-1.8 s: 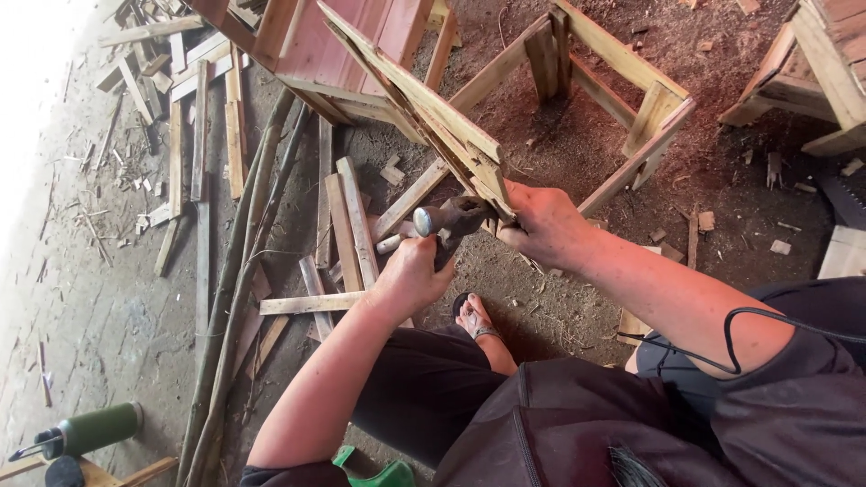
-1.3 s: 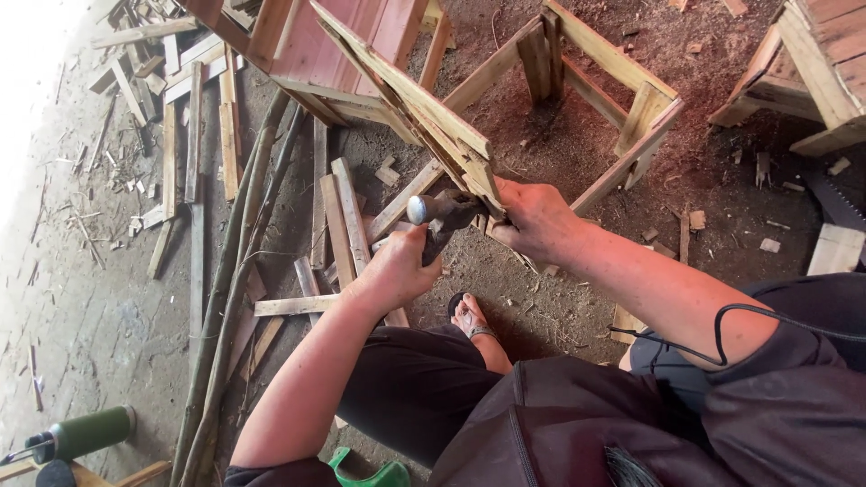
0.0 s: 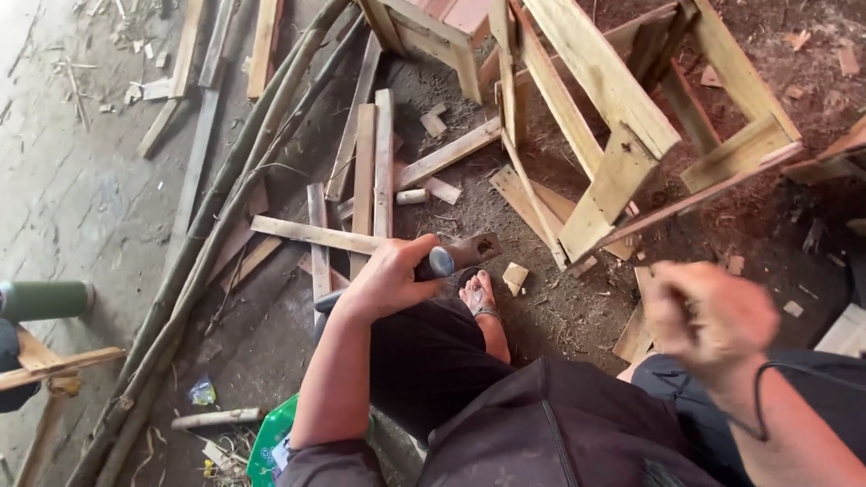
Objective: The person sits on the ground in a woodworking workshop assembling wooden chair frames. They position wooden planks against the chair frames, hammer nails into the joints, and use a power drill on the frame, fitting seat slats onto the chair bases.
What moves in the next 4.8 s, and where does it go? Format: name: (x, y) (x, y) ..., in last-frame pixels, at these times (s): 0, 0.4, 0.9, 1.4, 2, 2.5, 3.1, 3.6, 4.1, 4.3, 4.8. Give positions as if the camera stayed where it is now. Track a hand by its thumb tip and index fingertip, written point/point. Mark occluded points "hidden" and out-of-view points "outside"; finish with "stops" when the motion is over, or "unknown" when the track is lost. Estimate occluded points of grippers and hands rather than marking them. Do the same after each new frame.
claw hammer: (422, 268) (462, 305) (507, 312) (535, 302) (621, 311) (675, 321) (710, 256) (744, 231) (733, 230) (731, 232) (721, 236)
wooden chair frame with slatted back: (622, 122) (622, 122) (622, 122) (622, 122) (622, 122) (622, 122) (582, 136) (545, 130) (542, 142) (536, 135) (536, 152)
left hand: (435, 287)/(432, 270) (472, 327)/(483, 300) (515, 332)/(524, 312) (551, 317)/(558, 300) (624, 316)/(619, 288) (569, 283)/(555, 260) (590, 224)/(564, 223) (551, 193)/(533, 195) (513, 212)/(497, 176) (504, 206)/(497, 178) (550, 222)/(524, 169)
right hand: (650, 275)/(653, 263) (546, 302)/(538, 306) (594, 314)/(592, 327) (689, 279)/(644, 266) (593, 321)/(603, 274) (689, 291)/(703, 288) (736, 218)/(764, 207) (760, 197)/(794, 184) (740, 202)/(764, 186) (738, 198)/(764, 190) (735, 201)/(751, 194)

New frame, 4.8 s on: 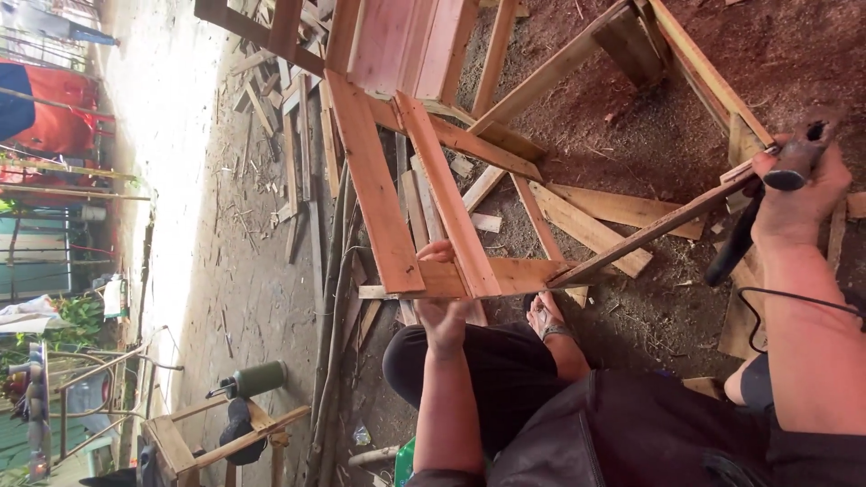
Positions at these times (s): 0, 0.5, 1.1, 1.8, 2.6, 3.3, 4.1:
claw hammer: (760, 203) (804, 219) (767, 182) (677, 253) (658, 250) (658, 236) (783, 234)
wooden chair frame with slatted back: (528, 169) (524, 164) (507, 160) (581, 59) (581, 66) (591, 64) (584, 69)
short pale wooden plank: (590, 230) (590, 230) (590, 230) (590, 230) (590, 230) (556, 274) (550, 296)
short brownish wooden plank: (625, 210) (625, 210) (625, 210) (625, 210) (625, 210) (603, 298) (582, 340)
left hand: (472, 301)/(447, 248) (484, 269)/(470, 245) (471, 260)/(433, 223) (465, 77)/(448, 25) (547, 225)/(555, 204) (566, 279)/(576, 272) (562, 213)/(526, 175)
right hand: (765, 156)/(780, 143) (798, 158)/(813, 151) (706, 146)/(725, 125) (682, 192)/(711, 198) (677, 181)/(693, 195) (683, 167)/(694, 184) (799, 158)/(820, 160)

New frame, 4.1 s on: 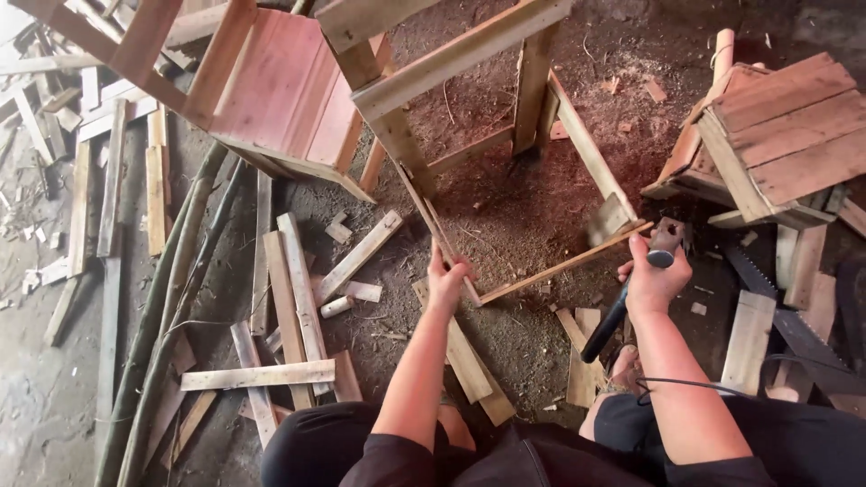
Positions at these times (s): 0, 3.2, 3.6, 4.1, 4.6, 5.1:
wooden chair frame with slatted back: (487, 149) (491, 108) stops
slatted wooden seat panel: hidden outside outside outside (613, 256) (538, 286)
right hand: (635, 235)/(646, 237) outside outside outside outside (726, 231)/(735, 212)

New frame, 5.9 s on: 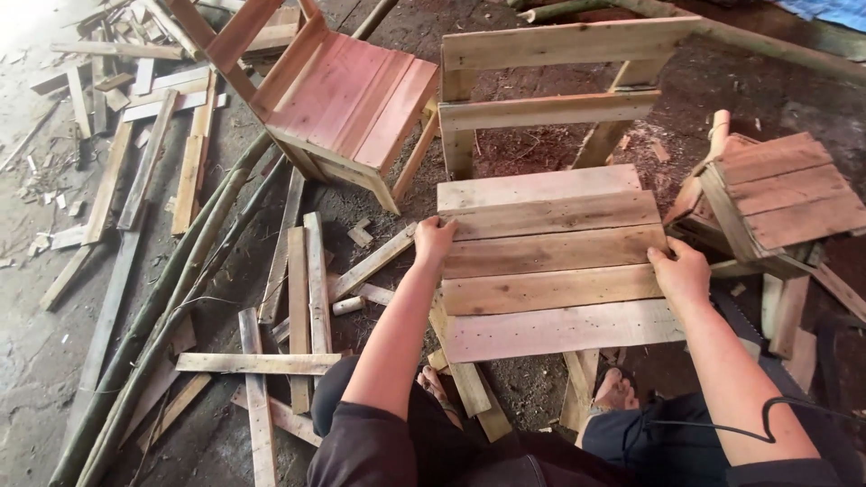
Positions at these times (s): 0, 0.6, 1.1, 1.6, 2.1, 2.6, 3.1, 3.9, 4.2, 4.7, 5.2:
wooden chair frame with slatted back: (541, 142) (541, 142) (541, 142) (541, 142) (541, 142) (541, 142) (541, 142) (549, 145) (556, 146) (558, 135) (550, 138)
slatted wooden seat panel: (555, 257) (549, 242) (546, 242) (548, 245) (544, 240) (546, 239) (549, 240) (544, 230) (551, 234) (550, 240) (550, 243)
left hand: (458, 226)/(450, 229) (451, 218)/(447, 221) (453, 207)/(445, 206) (453, 209)/(447, 212) (444, 199)/(445, 214) (445, 202)/(449, 210) (448, 204)/(448, 212) (441, 232)/(438, 235) (459, 251)/(441, 240) (458, 257)/(444, 244) (453, 253)/(447, 247)
right hand: (650, 249)/(668, 240) (636, 239)/(654, 227) (636, 237)/(653, 230) (633, 232)/(650, 226) (640, 130)/(644, 127) (629, 128)/(612, 148) (628, 161)/(639, 147) (637, 234)/(640, 236) (637, 253)/(635, 262) (637, 263)/(634, 263) (635, 267)/(633, 269)

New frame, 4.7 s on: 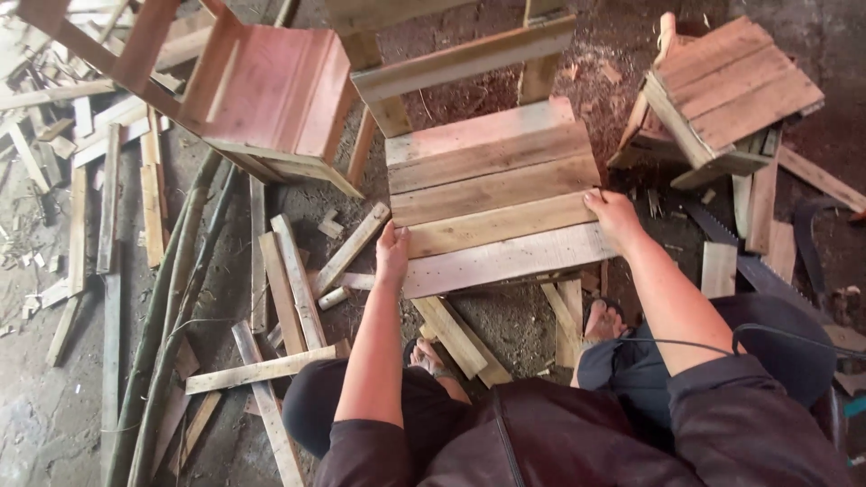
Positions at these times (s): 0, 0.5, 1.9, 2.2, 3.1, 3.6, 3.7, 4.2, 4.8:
wooden chair frame with slatted back: (467, 88) (465, 92) (450, 92) (450, 92) (461, 102) (456, 69) (469, 67) (462, 70) (465, 84)
slatted wooden seat panel: (495, 193) (497, 197) (484, 176) (488, 189) (499, 198) (504, 170) (508, 167) (493, 177) (489, 178)
left hand: (410, 228)/(397, 219) (406, 226)/(403, 222) (444, 193)/(432, 164) (433, 206)/(404, 173) (399, 228)/(403, 235) (395, 208)/(401, 224) (391, 199)/(397, 217) (398, 202)/(399, 213) (399, 203)/(400, 213)
right hand: (583, 198)/(583, 199) (581, 202)/(581, 205) (544, 176)/(551, 146) (574, 176)/(598, 152) (587, 207)/(580, 206) (604, 159)/(597, 163) (602, 153)/(591, 154) (580, 162)/(574, 176) (576, 179)/(569, 192)

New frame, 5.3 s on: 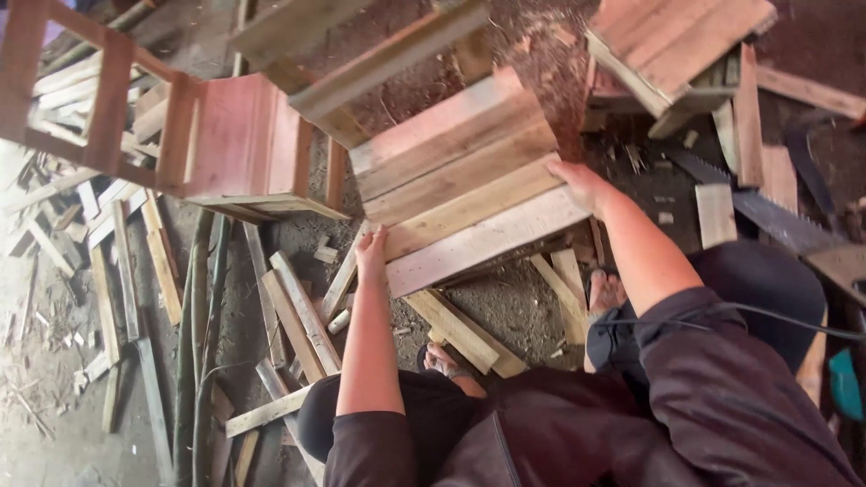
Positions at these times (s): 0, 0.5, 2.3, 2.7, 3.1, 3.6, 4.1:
wooden chair frame with slatted back: (406, 88) (410, 102) hidden hidden (358, 92) stops
short pale wooden plank: (452, 331) (452, 331) (435, 321) (416, 322) (429, 324) stops
left hand: (387, 224)/(380, 232) (376, 235)/(381, 235) (448, 336)/(454, 329) (386, 301)/(390, 304) (499, 301)/(503, 297) (535, 245)/(549, 209) (513, 241)/(529, 204)
right hand: (539, 165)/(536, 172) (559, 177)/(553, 179) unknown

